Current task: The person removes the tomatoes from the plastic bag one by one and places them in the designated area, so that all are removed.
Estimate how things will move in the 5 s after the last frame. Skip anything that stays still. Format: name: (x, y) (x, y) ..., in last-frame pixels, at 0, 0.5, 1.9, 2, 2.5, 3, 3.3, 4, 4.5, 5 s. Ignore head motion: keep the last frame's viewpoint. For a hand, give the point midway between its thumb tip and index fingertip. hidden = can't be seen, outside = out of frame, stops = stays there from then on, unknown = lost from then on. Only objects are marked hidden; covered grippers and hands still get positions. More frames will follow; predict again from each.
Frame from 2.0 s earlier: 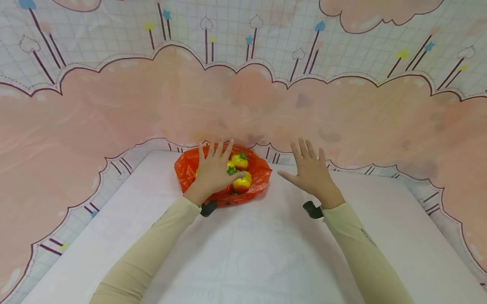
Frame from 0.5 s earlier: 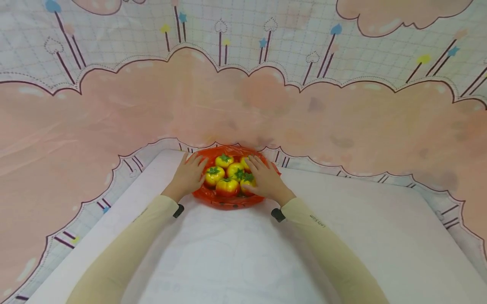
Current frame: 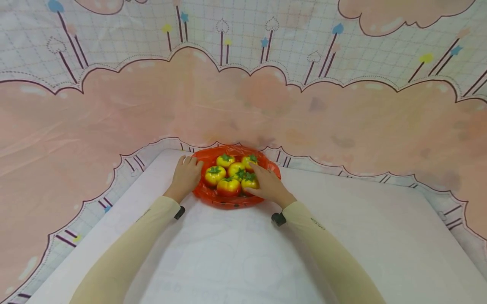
yellow-red tomato: (250, 183) (250, 183) (251, 184) (251, 184) (252, 183) (256, 179) (258, 175) (269, 168) (290, 167) (321, 164)
right hand: (241, 177) (244, 177) (251, 182) (251, 182) (254, 181) (257, 178) (258, 174) (271, 167) (293, 167) (322, 164)

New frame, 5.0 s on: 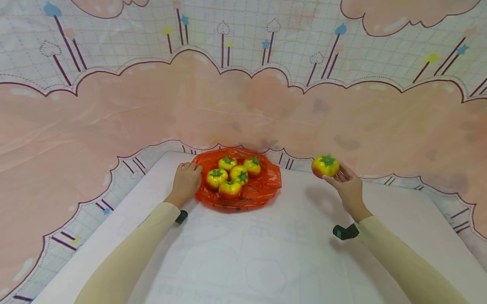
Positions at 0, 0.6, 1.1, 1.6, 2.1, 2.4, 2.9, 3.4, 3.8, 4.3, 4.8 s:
yellow-red tomato: (325, 166) (345, 172) (346, 178) (344, 181) (344, 183) (344, 182) (343, 183) stops
right hand: (325, 167) (345, 172) (347, 179) (344, 183) (344, 184) (344, 184) (343, 184) (344, 184) (349, 182) (356, 172) (337, 152)

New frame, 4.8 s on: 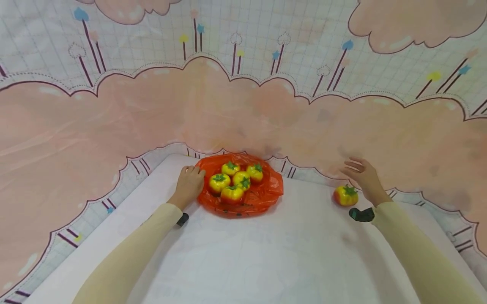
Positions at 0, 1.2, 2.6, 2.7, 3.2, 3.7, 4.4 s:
right hand: (341, 162) (277, 150) (239, 181) (239, 183) (238, 191) (235, 193) (234, 195)

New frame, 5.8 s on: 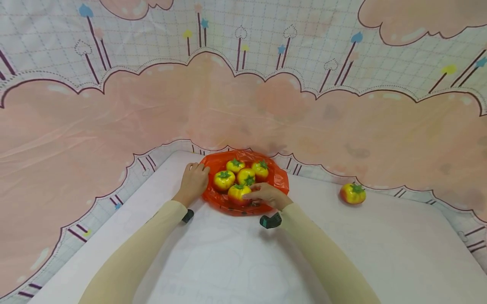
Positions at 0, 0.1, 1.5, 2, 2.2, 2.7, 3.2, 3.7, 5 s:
yellow-red tomato: (239, 195) (239, 195) (240, 197) (244, 189) (247, 187) (257, 182) (274, 178) (295, 182) (356, 184)
right hand: (240, 193) (241, 193) (241, 195) (246, 189) (249, 187) (260, 183) (277, 180) (298, 184) (358, 186)

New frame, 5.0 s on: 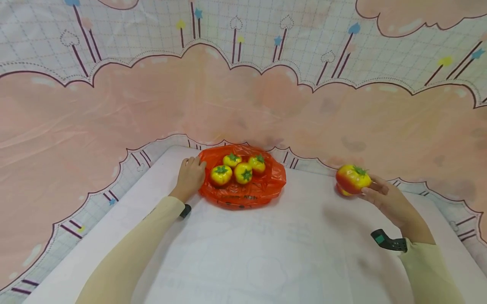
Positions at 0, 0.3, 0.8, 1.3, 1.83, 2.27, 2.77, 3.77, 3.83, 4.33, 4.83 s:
yellow-red tomato: (353, 178) (363, 179) (373, 179) (382, 182) (388, 186) (384, 189) (380, 192) stops
right hand: (355, 180) (364, 179) (376, 180) (386, 185) (390, 190) (387, 191) (383, 196) stops

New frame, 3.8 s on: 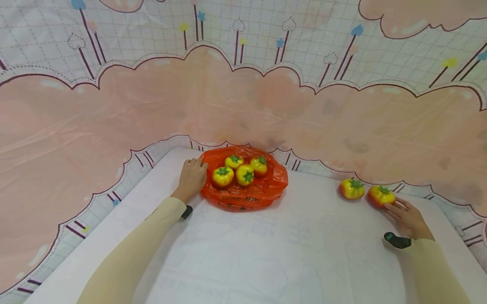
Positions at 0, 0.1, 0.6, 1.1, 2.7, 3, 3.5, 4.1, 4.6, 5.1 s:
right hand: (388, 200) (387, 200) (387, 198) (387, 196) (411, 186) (408, 178) (385, 162) (349, 146) (315, 142) (288, 142)

